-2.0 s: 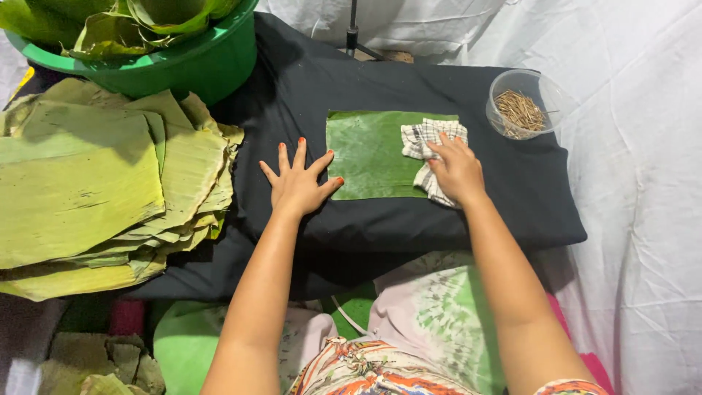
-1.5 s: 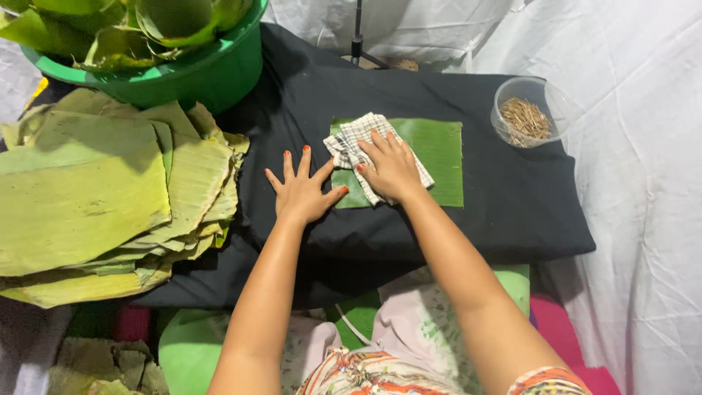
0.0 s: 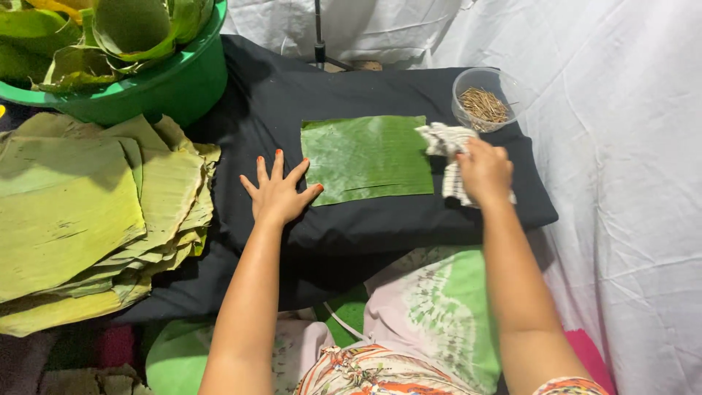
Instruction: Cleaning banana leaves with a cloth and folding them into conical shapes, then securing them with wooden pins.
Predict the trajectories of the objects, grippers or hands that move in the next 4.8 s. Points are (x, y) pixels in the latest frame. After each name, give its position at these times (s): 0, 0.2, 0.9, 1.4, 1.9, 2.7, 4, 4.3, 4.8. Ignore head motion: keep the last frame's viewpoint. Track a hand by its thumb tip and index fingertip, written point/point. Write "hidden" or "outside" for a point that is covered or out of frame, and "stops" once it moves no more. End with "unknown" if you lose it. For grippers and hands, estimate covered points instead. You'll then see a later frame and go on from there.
white checkered cloth: (463, 159) (481, 166) (504, 174) stops
green banana leaf piece: (366, 159) (366, 159) (366, 157) (366, 155) (365, 164) (379, 128) (389, 112) stops
left hand: (318, 185)/(306, 162) (318, 185)/(307, 162) (314, 200)/(312, 189) (313, 183)/(317, 178) (298, 143)/(301, 140) (309, 117)/(313, 112) (320, 137)/(294, 132) (351, 165)/(329, 140) (344, 148)/(340, 114)
right hand: (460, 157)/(466, 151) (482, 167)/(488, 155) (429, 195)/(430, 176) (436, 181)/(426, 171) (448, 147)/(449, 145) (427, 115)/(429, 116) (436, 129)/(432, 115) (432, 129)/(426, 122) (431, 135)/(425, 133)

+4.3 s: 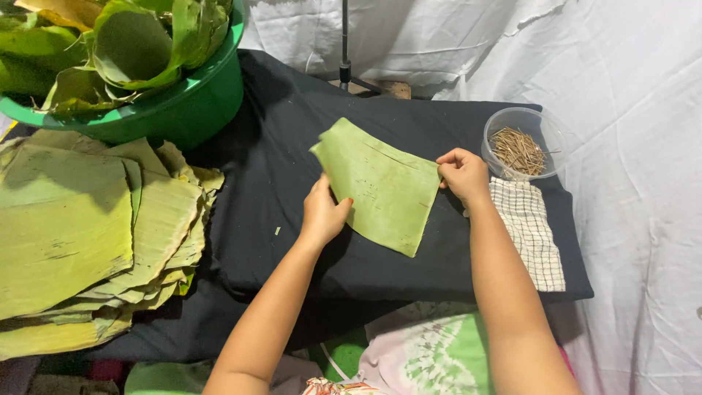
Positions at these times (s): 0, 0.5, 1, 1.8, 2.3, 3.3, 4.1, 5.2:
green banana leaf piece: (380, 187) (384, 180) (392, 173) (402, 183) (401, 182) (403, 170) (390, 162) (425, 173)
left hand: (350, 202)/(331, 173) (346, 182)/(345, 145) (345, 168)/(376, 139) (356, 177)/(386, 155) (355, 189)/(374, 158) (345, 200)/(354, 194) (336, 169)/(327, 150) (400, 215)/(401, 193)
right hand: (444, 171)/(438, 162) (442, 176)/(436, 173) (446, 176)/(439, 170) (419, 182)/(414, 168) (426, 176)/(414, 168) (417, 180)/(413, 171) (417, 176)/(418, 174) (444, 196)/(447, 194)

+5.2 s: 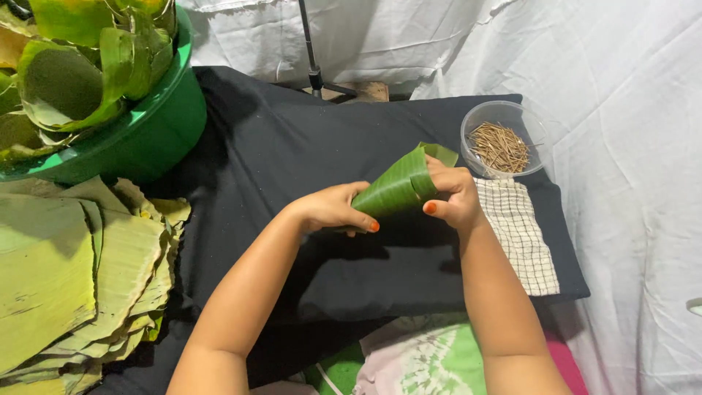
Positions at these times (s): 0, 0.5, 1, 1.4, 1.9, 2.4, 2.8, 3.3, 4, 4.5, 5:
green banana leaf piece: (397, 187) (395, 191) (389, 168) (349, 129) (344, 132) (355, 166) (359, 175) (364, 179) (373, 180) (381, 176) (382, 175)
left hand: (377, 231)/(377, 206) (363, 244)/(388, 203) (372, 211)/(382, 188) (372, 170)/(377, 154) (400, 159)/(404, 181) (361, 185)/(351, 176) (365, 191)/(364, 179) (367, 187)/(363, 177) (361, 178)/(362, 174) (369, 178)/(375, 176) (372, 179)/(377, 174)
right hand: (416, 212)/(422, 207) (414, 206)/(426, 204) (426, 177)/(421, 152) (413, 166)/(418, 140) (397, 173)/(387, 153) (409, 178)/(400, 163) (410, 181)/(402, 164) (404, 171)/(399, 164) (411, 170)/(402, 171) (409, 171)/(407, 163) (401, 173)/(402, 162)

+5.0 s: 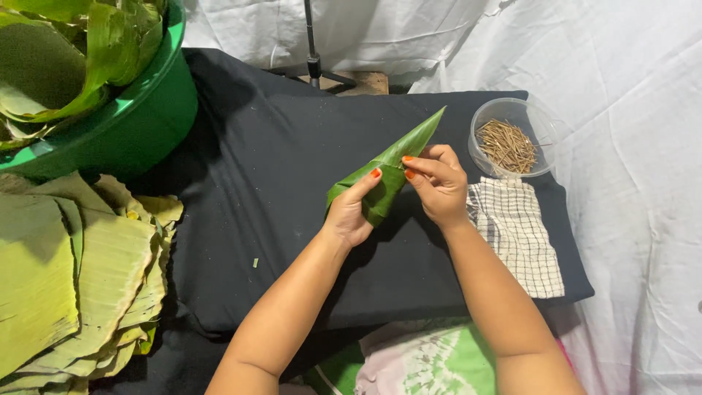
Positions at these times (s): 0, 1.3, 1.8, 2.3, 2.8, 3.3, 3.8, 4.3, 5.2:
green banana leaf piece: (384, 171) (439, 137) (453, 138) (456, 141) (454, 139) (453, 139) (454, 137) (456, 139) (449, 136)
small wooden pin: hidden hidden hidden hidden hidden hidden (508, 123) (479, 130) (475, 128)
left hand: (374, 175)/(379, 170) (450, 127)/(440, 131) (461, 139)/(463, 138) (462, 142)/(466, 138) (468, 136)/(459, 134) (465, 135)/(459, 132) (466, 133)/(458, 130) (467, 136)/(462, 130) (460, 132)/(455, 133)
right hand: (405, 170)/(406, 159) (613, 127)/(618, 120) (521, 127)/(511, 118) (526, 129)/(510, 115) (507, 138)/(502, 134) (512, 129)/(509, 125) (511, 121)/(516, 101) (483, 127)/(485, 129) (484, 122)/(479, 130)

